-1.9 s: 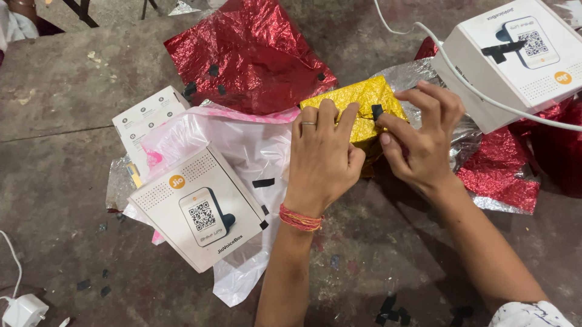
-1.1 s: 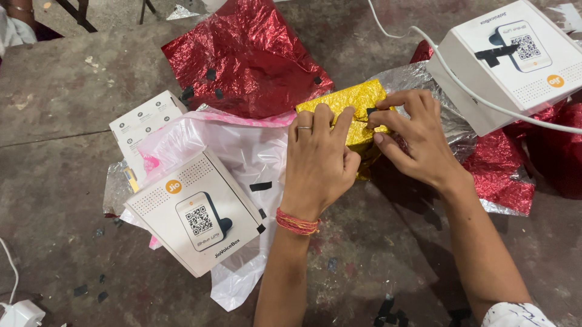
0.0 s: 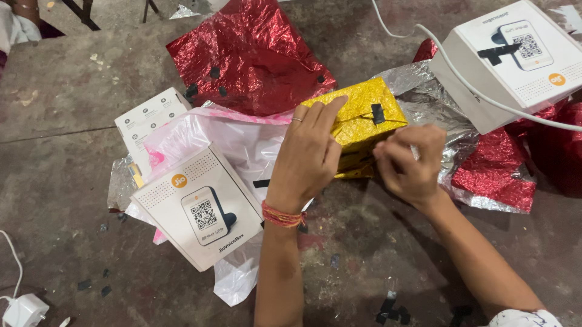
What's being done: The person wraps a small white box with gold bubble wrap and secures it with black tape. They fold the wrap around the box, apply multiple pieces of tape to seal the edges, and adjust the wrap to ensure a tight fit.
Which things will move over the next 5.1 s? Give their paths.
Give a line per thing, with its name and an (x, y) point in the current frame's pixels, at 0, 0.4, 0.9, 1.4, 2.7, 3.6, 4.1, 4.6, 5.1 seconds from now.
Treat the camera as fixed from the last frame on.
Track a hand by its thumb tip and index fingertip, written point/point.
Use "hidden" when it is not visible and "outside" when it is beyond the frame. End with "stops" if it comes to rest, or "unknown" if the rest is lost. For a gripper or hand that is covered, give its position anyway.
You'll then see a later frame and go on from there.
strip of black tape: hidden hidden (355, 139) (338, 130) stops
left hand: (330, 140)/(340, 96) (319, 136)/(335, 101) (311, 128)/(323, 95) (319, 132)/(323, 97) (322, 128)/(325, 122) (323, 129)/(329, 120) (324, 130)/(332, 119) (333, 118)/(327, 117) (332, 119)/(328, 102)
right hand: (374, 147)/(384, 143) (364, 158)/(349, 160) (361, 135)/(367, 129) (337, 121)/(337, 112) (354, 135)/(347, 126) (357, 134)/(348, 127) (359, 137)/(347, 126) (355, 137)/(347, 127) (354, 139)/(344, 125)

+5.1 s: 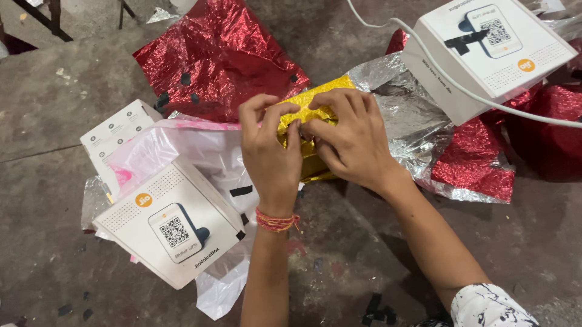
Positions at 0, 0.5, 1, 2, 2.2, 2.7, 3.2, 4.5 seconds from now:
left hand: (297, 123)/(289, 106) (290, 120)/(276, 93) (288, 120)/(279, 93) (287, 122)/(279, 94) (286, 127)/(280, 96) stops

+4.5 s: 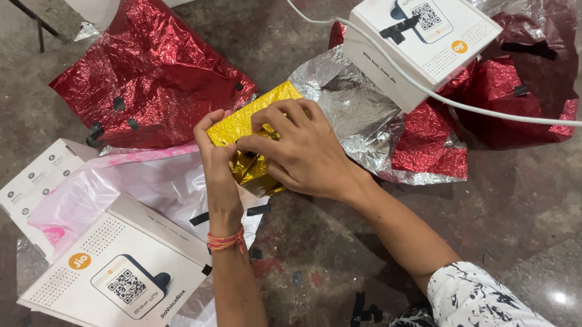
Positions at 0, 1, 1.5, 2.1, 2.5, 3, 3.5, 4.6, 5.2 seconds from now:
small white box in gold wrap: (259, 136) (262, 136) (264, 138) (266, 140) (268, 141) (271, 139) (259, 129) (204, 72) (267, 77)
left hand: (227, 145)/(220, 112) (229, 146)/(224, 114) (230, 146)/(226, 114) (232, 145)/(220, 111) (235, 142)/(217, 111) (210, 141)/(202, 139) (236, 147)/(200, 135) (155, 143)/(176, 120) (216, 140)/(237, 116)
right hand: (268, 160)/(245, 143) (273, 158)/(253, 143) (275, 154)/(263, 147) (310, 144)/(295, 144) (299, 146)/(277, 142) (316, 98)/(310, 81) (311, 111)/(306, 86) (313, 106)/(335, 43) (272, 144)/(303, 82)

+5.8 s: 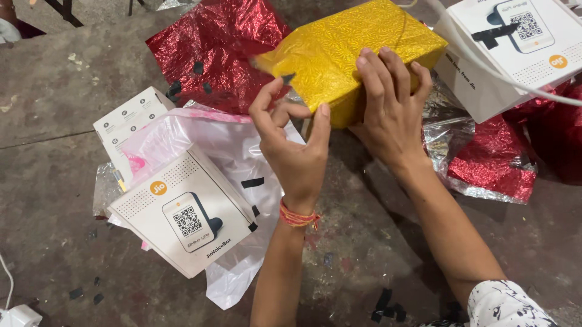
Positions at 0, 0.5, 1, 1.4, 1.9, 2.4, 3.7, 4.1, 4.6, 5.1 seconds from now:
small white box in gold wrap: (355, 62) (334, 80) (332, 95) (333, 104) (342, 82) (333, 99) (345, 99) stops
left hand: (324, 104)/(283, 81) (222, 114)/(203, 93) (221, 107)/(198, 97) (263, 108)/(226, 84) (234, 120)/(214, 81) (330, 160)/(268, 72) (343, 130)/(284, 71) (337, 125)/(282, 75) stops
right hand: (338, 109)/(365, 64) (359, 134)/(391, 46) (365, 135)/(373, 55) (363, 146)/(362, 69) (370, 141)/(383, 58) (369, 149)/(375, 59) (414, 67)/(428, 40) (410, 92)/(450, 38) (406, 71)/(428, 49) (394, 132)/(378, 117)

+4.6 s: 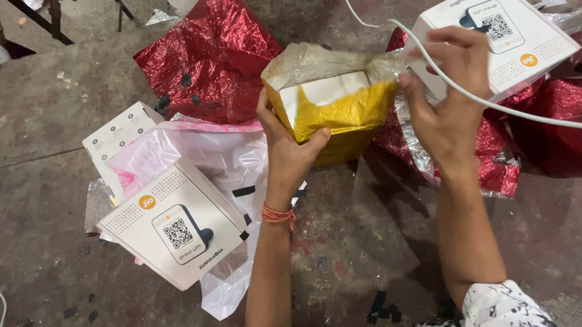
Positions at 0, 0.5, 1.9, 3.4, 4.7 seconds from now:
left hand: (326, 130)/(270, 85) (326, 130)/(270, 87) (274, 128)/(257, 110) (291, 125)/(245, 85) (275, 105)/(260, 98)
right hand: (387, 75)/(407, 54) (380, 135)/(363, 121) (350, 127)/(336, 109) (335, 163)/(310, 129) (325, 168)/(299, 130)

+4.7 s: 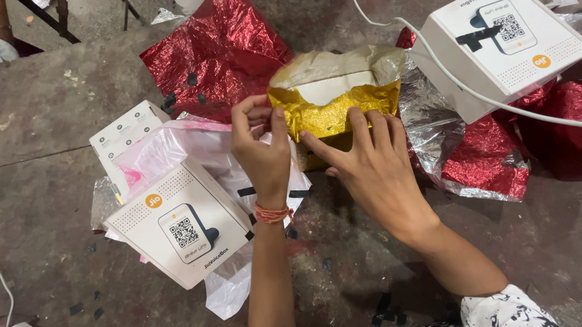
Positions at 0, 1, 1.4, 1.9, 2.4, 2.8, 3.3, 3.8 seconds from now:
left hand: (281, 106)/(265, 98) (291, 113)/(268, 103) (285, 107)/(253, 93) (260, 88)/(232, 75) (275, 80)/(245, 48) (235, 41)/(200, 21) (272, 118)/(273, 114) (301, 123)/(289, 109)

